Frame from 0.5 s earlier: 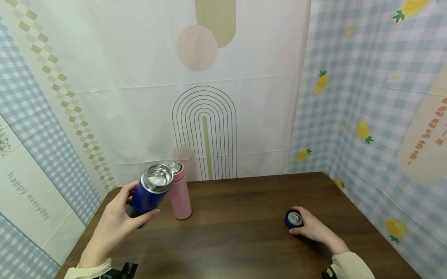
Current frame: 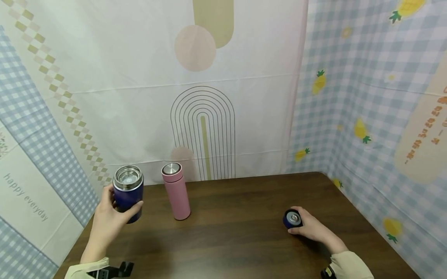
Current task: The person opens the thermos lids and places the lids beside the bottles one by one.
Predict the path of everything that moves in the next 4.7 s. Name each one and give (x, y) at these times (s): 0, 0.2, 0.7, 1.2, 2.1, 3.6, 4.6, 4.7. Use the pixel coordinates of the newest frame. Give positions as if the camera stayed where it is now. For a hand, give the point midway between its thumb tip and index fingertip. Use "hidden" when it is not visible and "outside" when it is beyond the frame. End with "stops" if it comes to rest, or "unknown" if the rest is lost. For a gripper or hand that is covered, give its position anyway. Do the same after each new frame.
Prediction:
blue thermos bottle: (129, 195) (126, 198) (129, 205) (130, 208) (129, 209) (120, 214) stops
left hand: (133, 193) (131, 195) (131, 201) (133, 203) (132, 204) (119, 209) (120, 193) (131, 191)
right hand: (290, 218) (290, 218) (291, 219) (291, 219) (291, 219) (291, 218) (286, 196) (284, 197)

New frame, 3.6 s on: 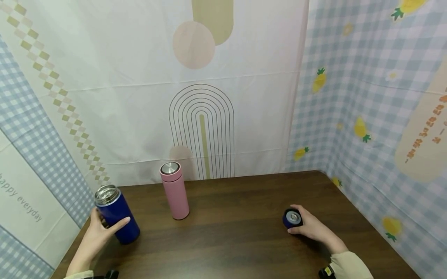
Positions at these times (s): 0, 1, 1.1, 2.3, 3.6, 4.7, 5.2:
pink thermos bottle: (177, 198) (177, 198) (177, 198) (177, 196) (177, 203) (183, 198) (191, 203)
pink thermos lid with steel top: (170, 170) (170, 170) (170, 170) (171, 170) (172, 178) (199, 182) (210, 190)
left hand: (117, 209) (118, 193) (128, 191) (178, 186) (181, 195) (187, 200) (193, 205)
right hand: (290, 218) (286, 195) (284, 197) (277, 206) (273, 207) stops

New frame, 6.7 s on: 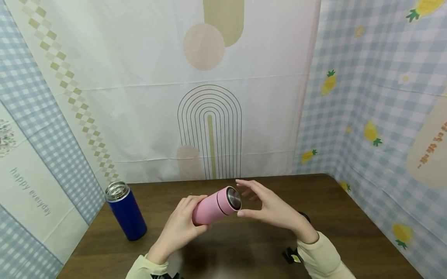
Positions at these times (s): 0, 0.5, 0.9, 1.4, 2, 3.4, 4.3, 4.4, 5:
pink thermos bottle: (209, 209) (210, 211) (210, 212) (210, 219) (209, 224) stops
pink thermos lid with steel top: (230, 200) (231, 201) (232, 201) (233, 206) (233, 212) (235, 217) (235, 214) (234, 214) (234, 217)
left hand: (210, 212) (212, 213) (212, 214) (215, 223) (215, 228) (212, 224) stops
right hand: (238, 197) (230, 200) (227, 199) (230, 206) (230, 212) (231, 219) (232, 212) (231, 214) (230, 219)

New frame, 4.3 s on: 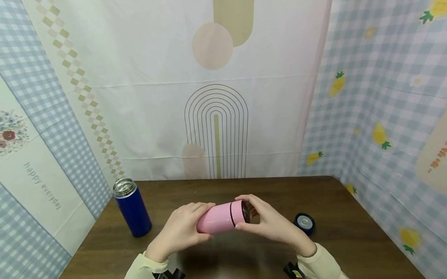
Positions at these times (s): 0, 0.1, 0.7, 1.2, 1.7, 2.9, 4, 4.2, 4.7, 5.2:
pink thermos lid with steel top: (240, 213) (240, 213) (240, 217) (240, 216) (241, 217) (241, 217) (242, 218) (242, 220) (243, 219) (244, 223)
right hand: (237, 212) (237, 213) (236, 218) (237, 215) (237, 218) (238, 214) (238, 215) (237, 219) (238, 217) (239, 225)

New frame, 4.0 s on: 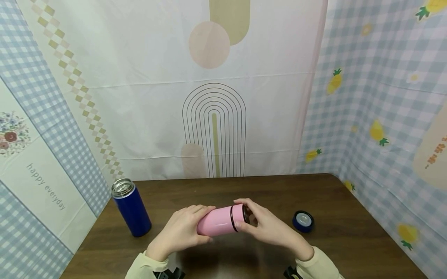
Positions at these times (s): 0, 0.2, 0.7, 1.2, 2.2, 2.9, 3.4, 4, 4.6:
pink thermos lid with steel top: (240, 216) (241, 218) (241, 217) (242, 221) (241, 217) (243, 217) (242, 214) (245, 214) (257, 210)
right hand: (236, 213) (236, 217) (236, 215) (237, 223) (238, 218) (239, 219) (238, 213) (242, 215) (256, 211)

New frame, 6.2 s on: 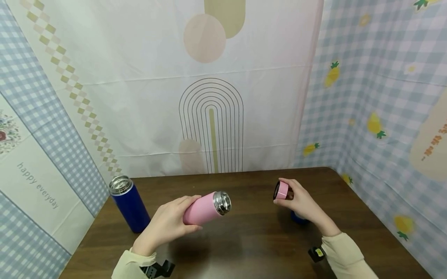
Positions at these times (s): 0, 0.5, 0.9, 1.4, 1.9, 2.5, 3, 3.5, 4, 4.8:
pink thermos bottle: (205, 208) (206, 209) (204, 210) (203, 209) (202, 207) (202, 206) (186, 186) (169, 182) (167, 188) (167, 190)
pink thermos lid with steel top: (281, 191) (273, 196) (270, 200) (271, 201) (274, 203) stops
left hand: (204, 213) (205, 214) (204, 214) (204, 214) (203, 212) (204, 211) (191, 186) (172, 180) (170, 185) (169, 188)
right hand: (278, 189) (270, 194) (268, 199) (270, 200) (274, 204) stops

